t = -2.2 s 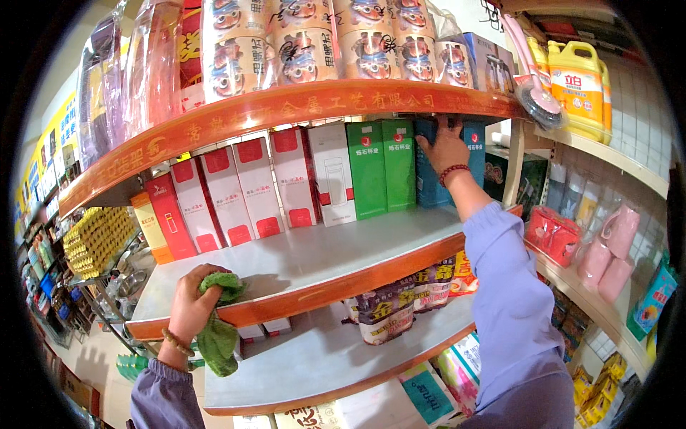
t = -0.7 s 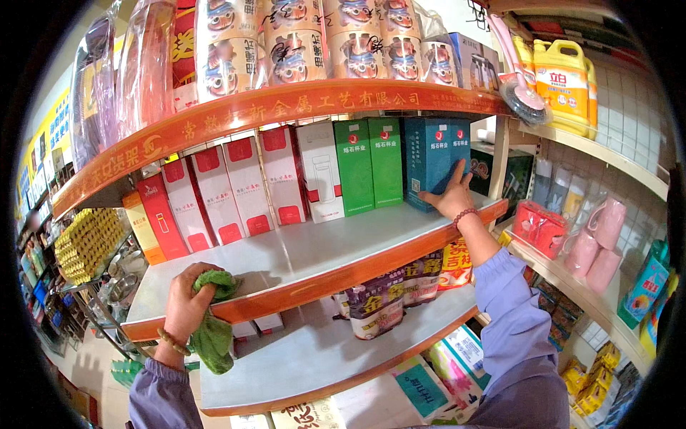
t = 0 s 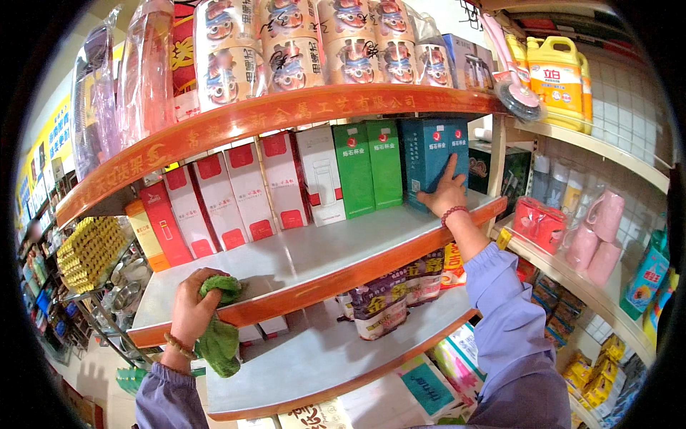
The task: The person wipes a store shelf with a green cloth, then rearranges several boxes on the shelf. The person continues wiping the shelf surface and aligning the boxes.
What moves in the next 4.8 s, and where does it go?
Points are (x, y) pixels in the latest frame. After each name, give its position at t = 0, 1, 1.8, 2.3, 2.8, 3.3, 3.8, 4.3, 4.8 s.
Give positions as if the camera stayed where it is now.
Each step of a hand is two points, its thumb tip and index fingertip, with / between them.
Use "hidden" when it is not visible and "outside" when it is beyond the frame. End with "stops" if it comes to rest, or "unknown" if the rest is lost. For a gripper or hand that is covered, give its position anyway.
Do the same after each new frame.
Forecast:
green box: (385, 164) (384, 166) (398, 170) (398, 173) (393, 174) (397, 164) stops
green box: (355, 169) (355, 169) (355, 169) (355, 169) (355, 169) (356, 176) (358, 174) (365, 180) (369, 179)
right hand: (421, 199)/(460, 155) (373, 142)/(394, 118) (389, 136)/(405, 113) (391, 135)/(405, 113) (391, 149)/(403, 115) (339, 145)/(351, 121) (352, 145)/(370, 117) (354, 150)/(371, 116) (361, 156)/(372, 115)

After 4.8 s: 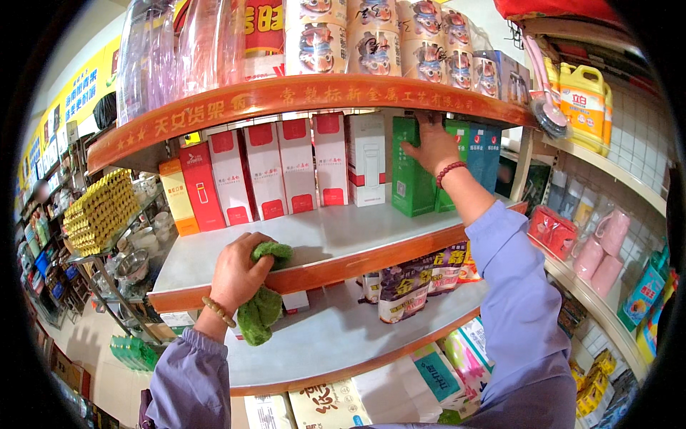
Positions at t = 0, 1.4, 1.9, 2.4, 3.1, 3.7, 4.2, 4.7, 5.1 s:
green cloth: (262, 297) (260, 298) (261, 297) (262, 297) (266, 291) (364, 264) (241, 282) (246, 286) (248, 287)
green box: (413, 168) (416, 169) (426, 161) stops
white box with bottle outline: (368, 160) (368, 160) (368, 161) (363, 164) (373, 172) (368, 179) (381, 173) (392, 173) (394, 159)
left hand: (266, 260)/(269, 246) (266, 260)/(269, 247) (268, 258)/(270, 246) (271, 259)/(272, 247) (263, 246)/(263, 235) (351, 235)/(379, 211) (228, 236)/(235, 230) (232, 243)/(237, 234) (233, 246)/(237, 235)
right hand: (405, 146)/(419, 110) (406, 144)/(423, 104) (362, 133)/(371, 110) (352, 129)/(379, 98) (366, 196)/(400, 154) (367, 201)/(406, 154) (372, 132)/(391, 110) (386, 139)/(398, 108) (376, 208)/(371, 205)

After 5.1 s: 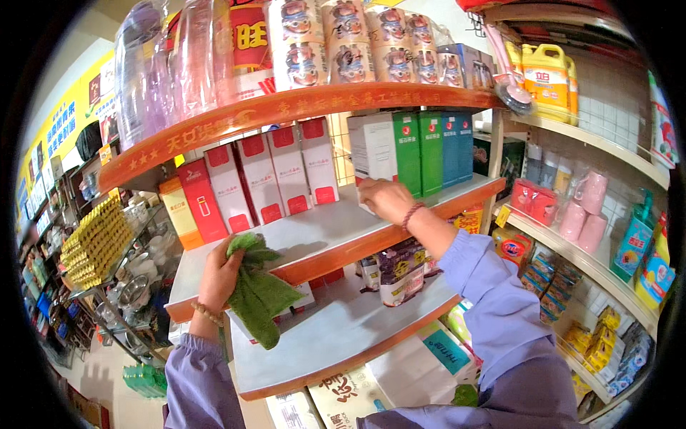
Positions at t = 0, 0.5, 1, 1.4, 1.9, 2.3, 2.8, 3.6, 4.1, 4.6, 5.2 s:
green cloth: (257, 289) (258, 290) (258, 289) (259, 289) (263, 289) (259, 289) (302, 246) (249, 292) stops
red and white box: (318, 162) (314, 165) (314, 166) (316, 167) (319, 173) (292, 178) (271, 185) (324, 174) (330, 170) (340, 167) (344, 164)
left hand: (239, 252)/(241, 242) (242, 254)/(244, 245) (245, 254)/(245, 247) (247, 254)/(247, 247) (249, 252)/(248, 242) (242, 251)/(240, 238) (285, 228)/(305, 200) (232, 253)/(234, 239) (231, 257)/(233, 243) stops
right hand: (363, 201)/(359, 199) (317, 152)/(315, 127) (304, 140)/(317, 116) (302, 142)/(334, 112) (311, 146)/(332, 112) (304, 178)/(334, 124) (304, 209)/(318, 156) (335, 197)/(329, 182) (343, 205)/(340, 201) (323, 214)/(325, 212) (291, 169)/(297, 146)

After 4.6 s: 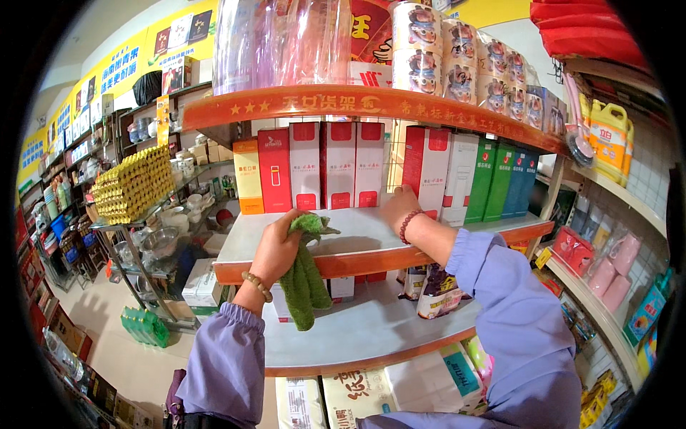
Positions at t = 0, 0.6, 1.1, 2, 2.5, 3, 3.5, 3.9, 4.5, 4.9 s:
green cloth: (304, 270) (307, 268) (307, 270) (373, 249) (284, 258) (282, 265) (284, 265) (288, 265) (281, 259) (329, 241)
red and white box: (369, 165) (368, 166) (368, 166) (399, 170) (394, 184) (391, 177) (399, 174) stops
left hand: (297, 232)/(305, 218) (301, 233)/(308, 218) (303, 233)/(308, 216) (360, 218)/(388, 195) (275, 217)/(273, 204) (273, 222)/(272, 208) (275, 222)/(274, 207) (278, 222)/(276, 206) (271, 212)/(271, 191) (337, 204)/(362, 181)
right hand: (390, 213)/(392, 212) (372, 163)/(382, 143) (362, 142)/(385, 123) (391, 187)/(417, 155) (386, 150)/(406, 119) (379, 220)/(379, 215) (353, 200)/(353, 183) (334, 146)/(343, 115) (332, 178)/(372, 141) (338, 190)/(382, 146)

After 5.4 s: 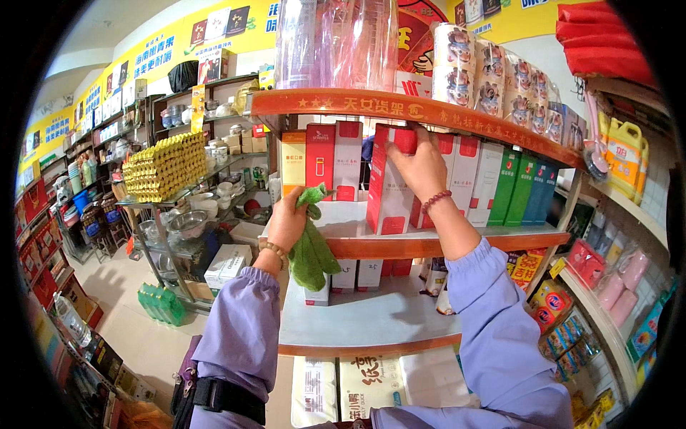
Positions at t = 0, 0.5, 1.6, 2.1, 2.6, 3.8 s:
green cloth: (311, 240) (316, 249) (315, 250) (313, 241) (338, 231) (305, 247)
red and white box: (392, 180) (393, 173) (404, 168) stops
red and white box: (346, 162) (346, 162) (349, 163) (350, 162) (356, 163) (362, 169)
left hand: (305, 206)/(306, 191) (309, 210)/(310, 196) (307, 214)/(310, 198) (296, 204)/(300, 184) (341, 200)/(360, 179) (293, 205)/(292, 193)
right hand: (390, 149)/(415, 122) (388, 219)/(380, 210) (349, 146)/(360, 115) (336, 163)/(371, 137) (354, 176)/(379, 146) (334, 209)/(343, 201)

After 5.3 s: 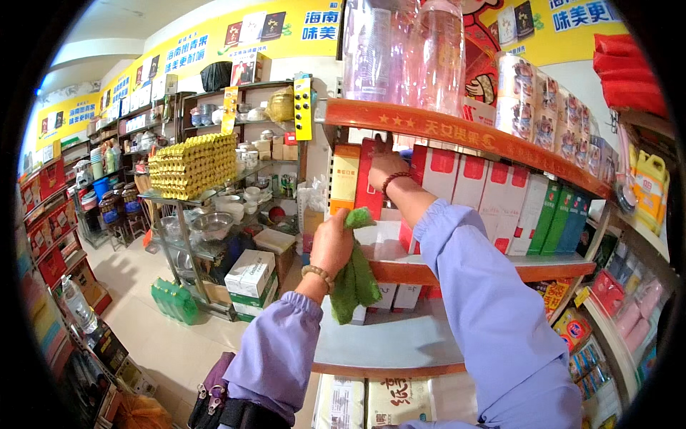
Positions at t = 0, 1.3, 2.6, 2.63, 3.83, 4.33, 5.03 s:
green cloth: (354, 270) (349, 242) (350, 266) (352, 268) (318, 194) (307, 214) (302, 259)
red box with bottle outline: (371, 178) (391, 193) (397, 199) stops
yellow and orange box: (344, 179) (344, 179) (344, 179) (348, 171) (343, 178) (332, 180) (342, 202)
left hand: (346, 226)/(348, 215) (341, 194)/(345, 183) (334, 213)/(333, 212) (334, 212)/(333, 212) (316, 150)/(316, 137) (291, 162)/(295, 161) (347, 234)/(348, 207)
right hand: (374, 170)/(380, 138) (382, 177)/(404, 150) (365, 205)/(362, 189) (360, 193)/(357, 176) (334, 179)/(359, 140) (326, 171)/(344, 136) (343, 191)/(338, 167)

